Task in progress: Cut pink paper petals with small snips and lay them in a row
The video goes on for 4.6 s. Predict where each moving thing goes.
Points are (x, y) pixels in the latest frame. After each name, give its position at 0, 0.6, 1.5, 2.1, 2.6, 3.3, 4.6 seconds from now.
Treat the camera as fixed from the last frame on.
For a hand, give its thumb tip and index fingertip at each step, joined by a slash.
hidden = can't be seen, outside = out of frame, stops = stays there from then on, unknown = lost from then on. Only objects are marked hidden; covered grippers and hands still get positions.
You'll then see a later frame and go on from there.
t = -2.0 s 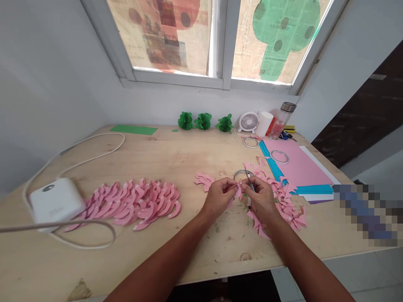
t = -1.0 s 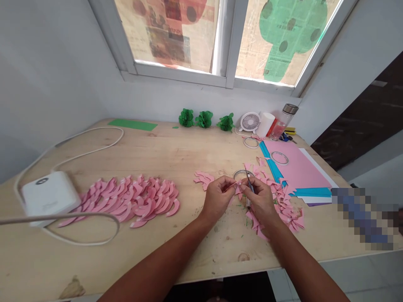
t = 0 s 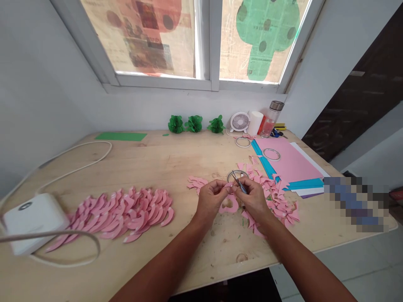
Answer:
curved pink paper petal strip: (230, 201) (231, 202) (230, 203) (230, 201) (232, 200) (222, 193) (214, 186)
left hand: (234, 188)/(230, 188) (235, 189)/(232, 190) (232, 189)/(232, 191) (229, 188)/(228, 191) (234, 190)/(232, 188) (225, 184)/(224, 178) (223, 182)/(224, 179)

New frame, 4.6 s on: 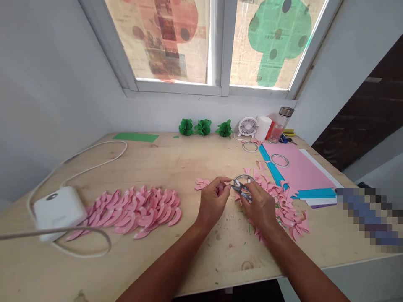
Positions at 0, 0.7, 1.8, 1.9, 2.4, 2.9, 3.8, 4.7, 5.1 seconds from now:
curved pink paper petal strip: (222, 190) (221, 190) (225, 192) (225, 192) (223, 188) (219, 185) (235, 196) (223, 198) (226, 197)
left hand: (230, 186)/(232, 183) (229, 188)/(232, 187) (227, 189)/(230, 190) (227, 190)/(230, 190) (228, 190)/(230, 191) (229, 185)/(229, 186) (237, 190)/(238, 189) (226, 193)/(225, 176) (229, 188)/(221, 173)
right hand: (244, 193)/(242, 189) (243, 198)/(239, 195) (240, 198)/(239, 195) (241, 198)/(239, 195) (241, 198)/(239, 194) (242, 195)/(241, 193) (239, 193)/(240, 195) (236, 194)/(237, 194) (235, 197)/(235, 192)

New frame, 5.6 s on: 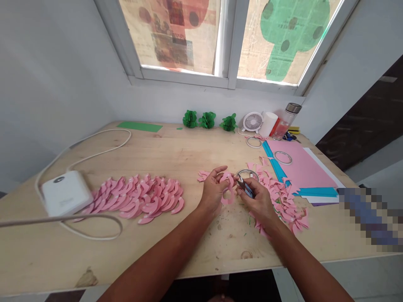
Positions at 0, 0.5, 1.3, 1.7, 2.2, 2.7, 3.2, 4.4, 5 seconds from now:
small metal thread snips: (246, 187) (244, 188) (252, 180) (252, 180) (248, 182) stops
curved pink paper petal strip: (228, 190) (230, 190) (237, 183) (237, 184) (236, 181) (237, 182) (237, 184) (238, 181) (238, 181)
left hand: (233, 182)/(226, 167) (235, 181)/(229, 168) (241, 187)/(241, 183) (242, 185)/(241, 185) (238, 184)/(238, 182) (239, 183)/(240, 184) (241, 184)/(241, 182) (238, 186)/(233, 178) (239, 185)/(233, 177)
right hand: (238, 191)/(237, 187) (237, 192)/(238, 189) (243, 184)/(245, 182) (243, 184)/(245, 183) (242, 185)/(241, 186) stops

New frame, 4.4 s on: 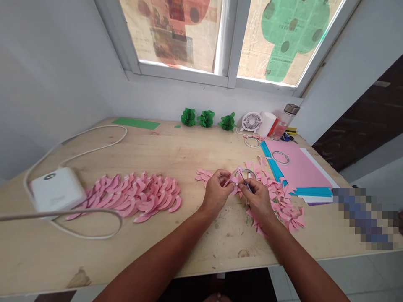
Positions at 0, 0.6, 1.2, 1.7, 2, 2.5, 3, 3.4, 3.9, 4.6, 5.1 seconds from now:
small metal thread snips: (246, 183) (247, 182) (247, 182) (248, 181) (249, 179) (249, 181) (253, 178) (252, 178) (252, 179) (252, 178) (248, 183)
curved pink paper petal strip: (236, 180) (236, 180) (238, 182) (238, 183) (237, 184) (238, 185) (230, 181) (135, 193) hidden hidden hidden
left hand: (236, 185)/(231, 177) (237, 184)/(231, 176) (238, 185)/(234, 178) (239, 181)/(239, 181) (238, 180)/(237, 184) (238, 181)/(238, 185) (230, 176)/(230, 177) (137, 188)/(140, 188) (152, 194)/(159, 186) (138, 193)/(149, 180) (207, 186)/(209, 184)
right hand: (239, 184)/(238, 187) (240, 184)/(239, 184) (241, 185)/(242, 189) (242, 184)/(241, 188) (243, 183)/(240, 185) (241, 184)/(242, 188) (245, 181)/(244, 181) (245, 182)/(244, 180) (245, 182)/(244, 180) (245, 181)/(243, 183) (242, 184)/(241, 188)

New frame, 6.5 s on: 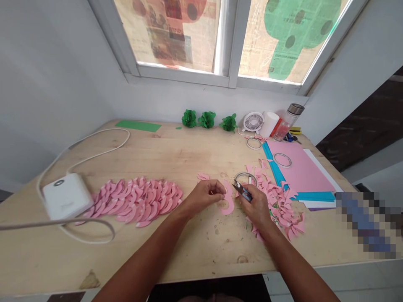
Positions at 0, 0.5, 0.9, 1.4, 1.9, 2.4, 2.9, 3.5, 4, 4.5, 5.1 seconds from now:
small metal thread snips: (242, 190) (239, 194) (235, 195) (235, 194) (234, 195) (235, 195) (234, 196) (235, 196) stops
left hand: (223, 198)/(225, 197) (221, 188)/(224, 187) (226, 192)/(231, 190) (228, 191)/(232, 192) (228, 192)/(230, 191) (227, 192)/(230, 193) (226, 191)/(228, 194) (229, 191)/(231, 195) (232, 193)/(234, 198) (228, 187)/(228, 189) (228, 193)/(234, 191)

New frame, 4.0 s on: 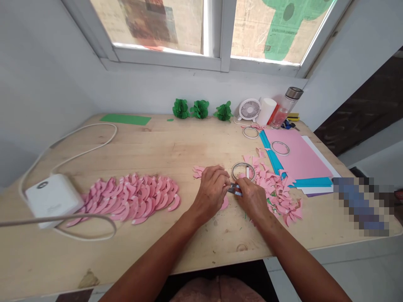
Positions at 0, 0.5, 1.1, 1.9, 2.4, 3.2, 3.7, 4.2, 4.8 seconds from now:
small metal thread snips: (234, 189) (234, 186) (234, 186) (233, 187) (233, 188) (233, 187) (238, 181) (250, 175) (245, 169)
left hand: (229, 185)/(231, 189) (224, 179)/(224, 181) (224, 185)/(230, 182) (223, 184)/(230, 180) (224, 185)/(232, 181) (224, 185)/(233, 180) (220, 183)/(226, 174) (222, 183)/(222, 171) (226, 184)/(221, 171)
right hand: (239, 189)/(237, 188) (239, 187)/(238, 187) (239, 188)/(238, 188) (239, 190)/(238, 189) (238, 189)/(237, 189) (237, 189)/(237, 189) (241, 185)/(242, 180) (249, 176)/(253, 173) (235, 185)/(232, 184)

